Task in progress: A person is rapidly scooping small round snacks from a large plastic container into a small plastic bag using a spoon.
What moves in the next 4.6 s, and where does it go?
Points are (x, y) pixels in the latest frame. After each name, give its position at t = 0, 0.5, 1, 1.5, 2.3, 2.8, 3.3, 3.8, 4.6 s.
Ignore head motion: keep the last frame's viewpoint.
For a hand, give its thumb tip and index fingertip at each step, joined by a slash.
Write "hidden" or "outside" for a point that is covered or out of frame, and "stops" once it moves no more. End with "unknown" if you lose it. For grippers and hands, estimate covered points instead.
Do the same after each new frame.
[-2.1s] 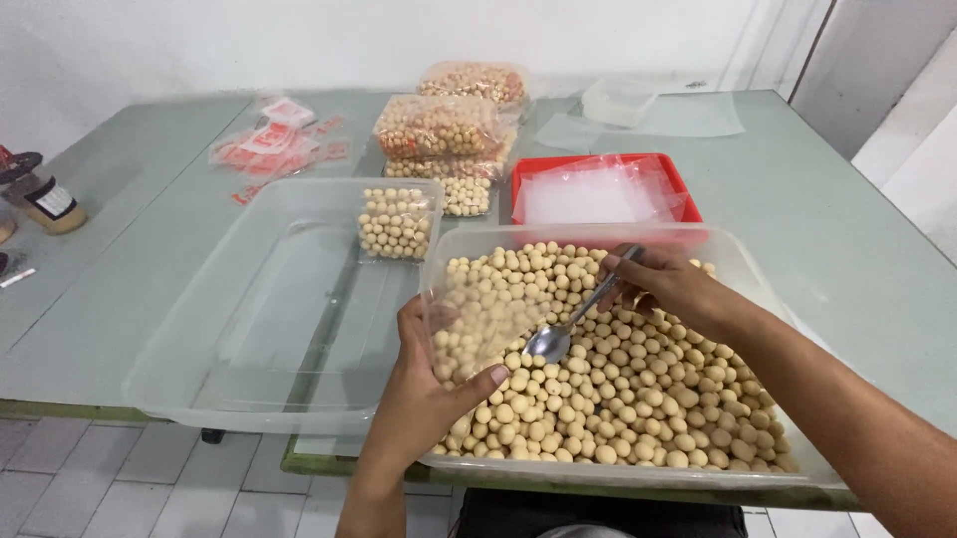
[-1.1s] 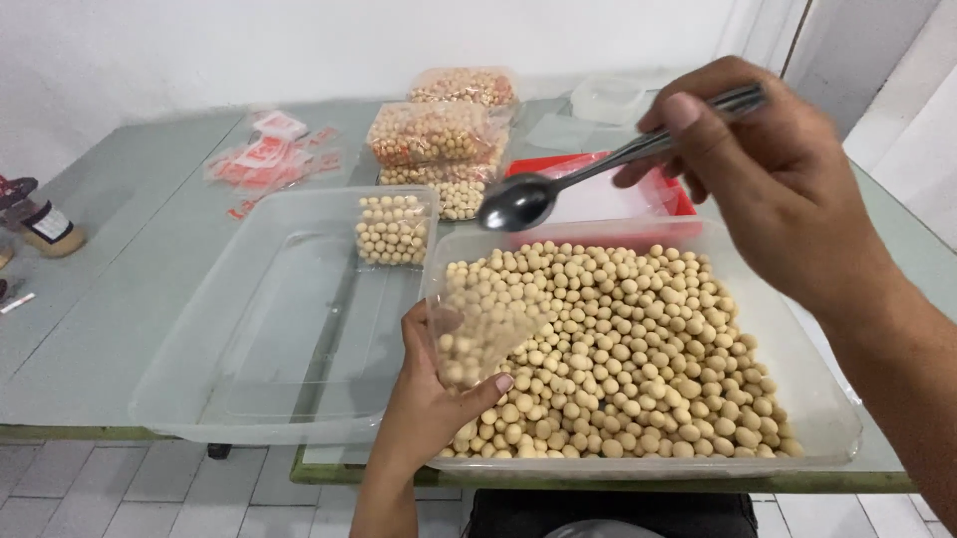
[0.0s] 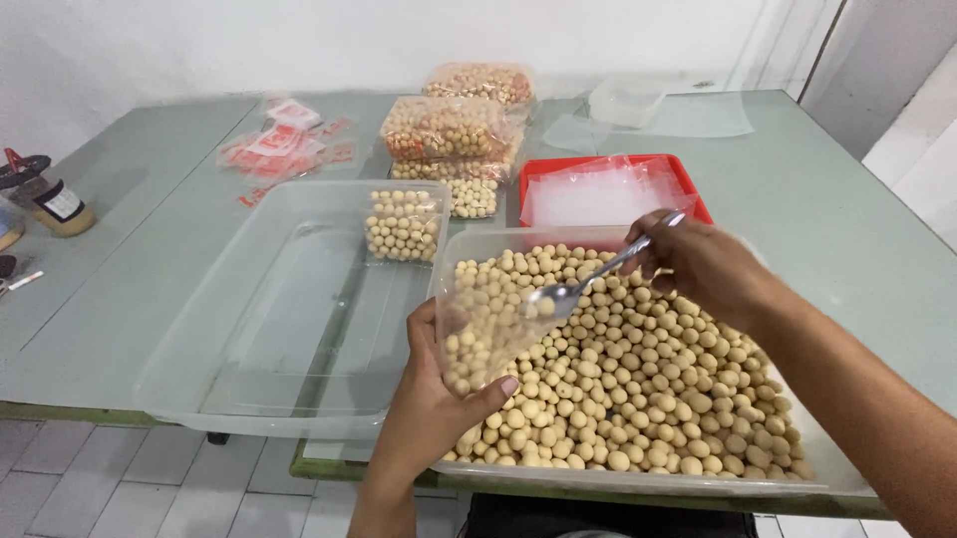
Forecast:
metal spoon: (601, 272) (632, 192) (529, 305) (561, 250) (641, 223) (602, 279) (598, 283) (599, 288) (630, 158)
small clear plastic bag of round snacks: (490, 329) (494, 326) (494, 356) (512, 341) (485, 310) (488, 319) (490, 318) (490, 315) (478, 309)
left hand: (513, 378)/(451, 303) (514, 377)/(455, 305) (499, 393)/(459, 323) (545, 407)/(469, 277) (489, 366)/(461, 286) (491, 367)/(460, 290) (491, 367)/(459, 288) (491, 367)/(458, 290) (485, 353)/(440, 288)
right hand: (657, 217)/(633, 243) (724, 115)/(694, 147) (568, 282)/(542, 280) (608, 201)/(578, 220) (689, 165)/(676, 184) (630, 240)/(619, 258) (627, 243)/(619, 264) (630, 248)/(622, 272) (707, 86)/(695, 117)

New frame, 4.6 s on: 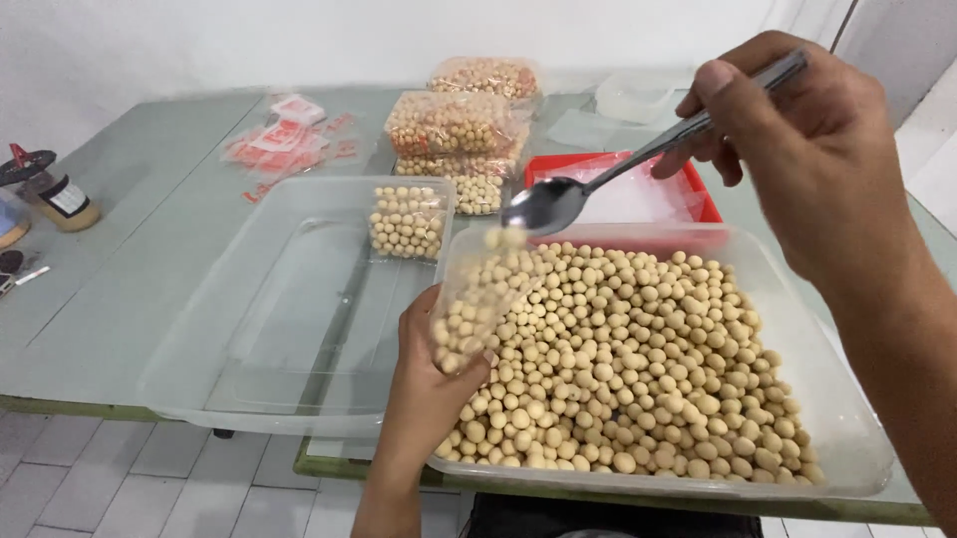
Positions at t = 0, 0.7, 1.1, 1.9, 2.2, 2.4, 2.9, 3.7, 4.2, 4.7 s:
metal spoon: (640, 155) (622, 240) (596, 264) (644, 201) (641, 180) (601, 209) (656, 221) (710, 161) (611, 277) (619, 277)
small clear plastic bag of round snacks: (481, 308) (520, 338) (557, 379) (488, 307) stops
left hand: (489, 353)/(444, 287) (505, 385)/(486, 302) (525, 428)/(528, 336) (493, 353)/(456, 294) (496, 347)/(455, 290) (500, 350)/(450, 289) (497, 347)/(453, 290) (489, 361)/(460, 279) stops
right hand: (721, 81)/(708, 113) (654, 193)/(643, 214) (626, 223)/(619, 240) (705, 150)/(685, 174) (715, 106)/(695, 141) (650, 150)/(635, 180) (737, 152)/(712, 170) (801, 104)/(771, 132) (641, 241)/(632, 261) (667, 230)/(651, 252)

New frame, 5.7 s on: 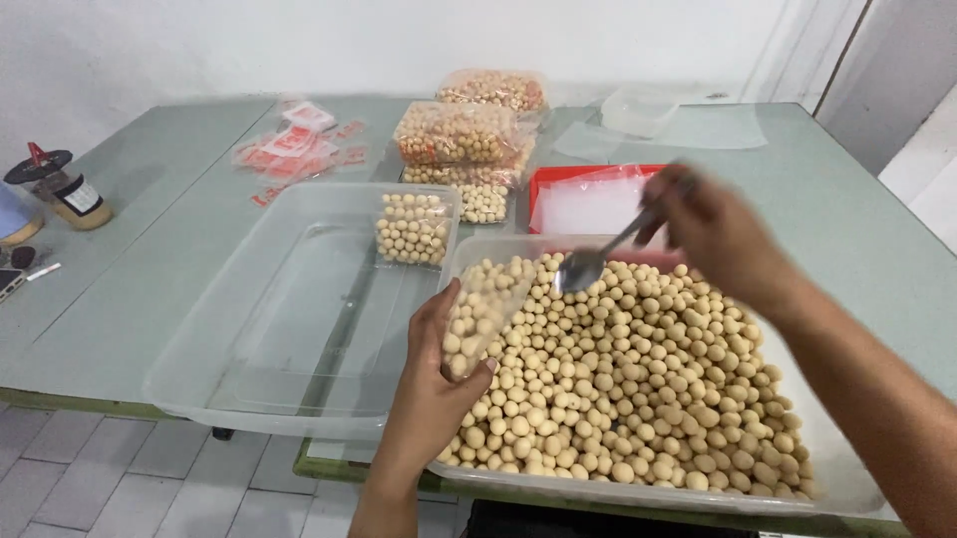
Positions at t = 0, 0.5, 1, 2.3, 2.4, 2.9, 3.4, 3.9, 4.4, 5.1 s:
metal spoon: (622, 236) (598, 285) (597, 292) (652, 160) (661, 177) (577, 291) (629, 221) (632, 163) (566, 288) (565, 294)
right hand: (658, 190)/(646, 202) (629, 240)/(620, 263) (636, 243)/(624, 265) (718, 100)/(703, 130) (713, 109)/(702, 141) (606, 251)/(598, 272) (688, 166)/(664, 192) (698, 98)/(680, 127) (598, 244)/(589, 264) (602, 248)/(590, 270)

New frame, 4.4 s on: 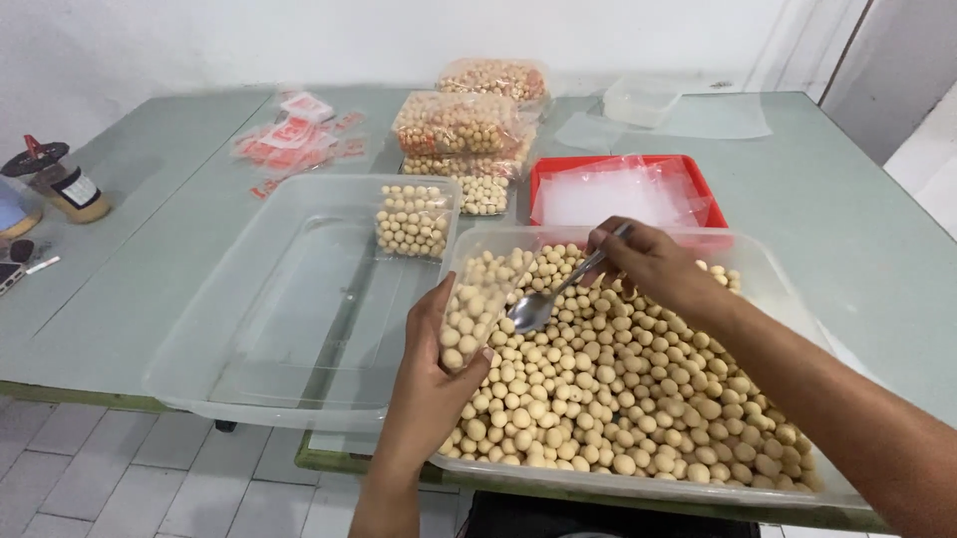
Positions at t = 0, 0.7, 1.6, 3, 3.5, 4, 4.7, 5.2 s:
metal spoon: (568, 281) (562, 285) (564, 282) (589, 268) (606, 260) (624, 216) (685, 139) (649, 343)
small clear plastic bag of round snacks: (481, 306) (484, 306) (482, 305) (481, 306) (481, 306) (486, 307) (482, 304) (488, 328)
left hand: (487, 350)/(452, 272) (489, 353)/(455, 274) (489, 351)/(453, 274) (487, 348)/(452, 271) (488, 349)/(453, 273) (494, 354)/(460, 272) (489, 348)/(452, 273) (457, 355)/(491, 299)
right hand: (600, 236)/(591, 257) (604, 240)/(592, 263) (619, 234)/(601, 255) (617, 237)/(608, 257) (646, 219)/(635, 245) (684, 173)/(661, 199) (734, 87)/(719, 122) (706, 311)/(702, 308)

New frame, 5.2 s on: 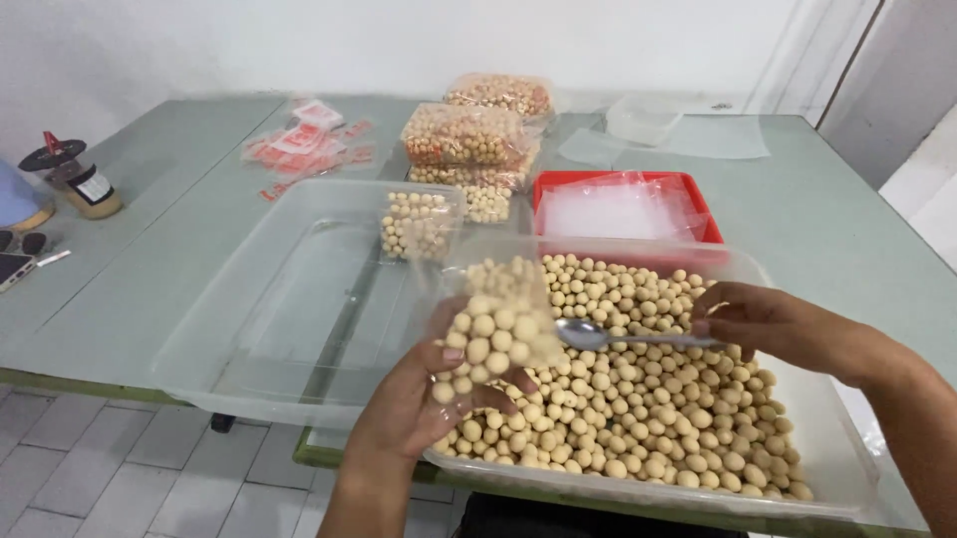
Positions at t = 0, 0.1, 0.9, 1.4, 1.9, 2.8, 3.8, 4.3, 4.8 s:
metal spoon: (636, 338) (659, 379) stops
small clear plastic bag of round snacks: (487, 329) (517, 333) (670, 346) (668, 368) (662, 378) (646, 405) (644, 493) (631, 476) (656, 452)
left hand: (456, 352)/(491, 301) (469, 351)/(525, 320) (680, 417)/(638, 296) (668, 441)/(644, 338) (653, 428)/(656, 379) (619, 378)/(636, 361) (574, 490)/(607, 478) (541, 470)/(559, 490) (552, 433)/(586, 427)
right hand: (699, 321)/(696, 320) (702, 330)/(703, 323) (687, 403)/(700, 347) (679, 423)/(674, 370) (677, 417)/(666, 385) (726, 387)/(674, 385) (733, 431)/(710, 418) (732, 434)/(723, 444) (748, 419)/(741, 427)

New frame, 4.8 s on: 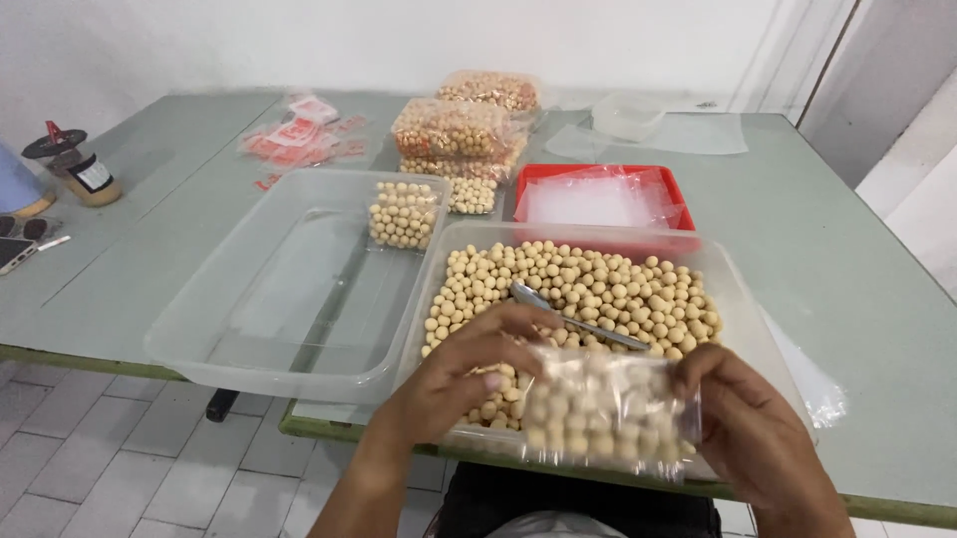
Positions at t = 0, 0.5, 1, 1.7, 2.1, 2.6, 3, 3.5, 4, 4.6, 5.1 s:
small clear plastic bag of round snacks: (606, 411) (615, 352) (574, 334) (626, 367) (615, 356) (616, 357) (609, 365) (595, 349) (390, 205) (401, 235) (395, 225)
left hand: (505, 386)/(536, 381) (622, 435)/(623, 348) (543, 347)/(557, 328) (591, 385)/(571, 297) (573, 371)/(560, 324) (568, 371)/(558, 337) (562, 380)/(554, 350) (538, 367)/(531, 332) (350, 208)/(343, 187) (382, 245)/(361, 234) (363, 227)/(352, 219)
right hand: (697, 386)/(691, 394) (700, 348)/(678, 338) (710, 351)/(698, 330) (677, 409)/(668, 344) (666, 381)/(664, 331) (679, 379)/(680, 343) (681, 381)/(680, 348) (698, 363)/(699, 339) (701, 364)/(724, 328) stops

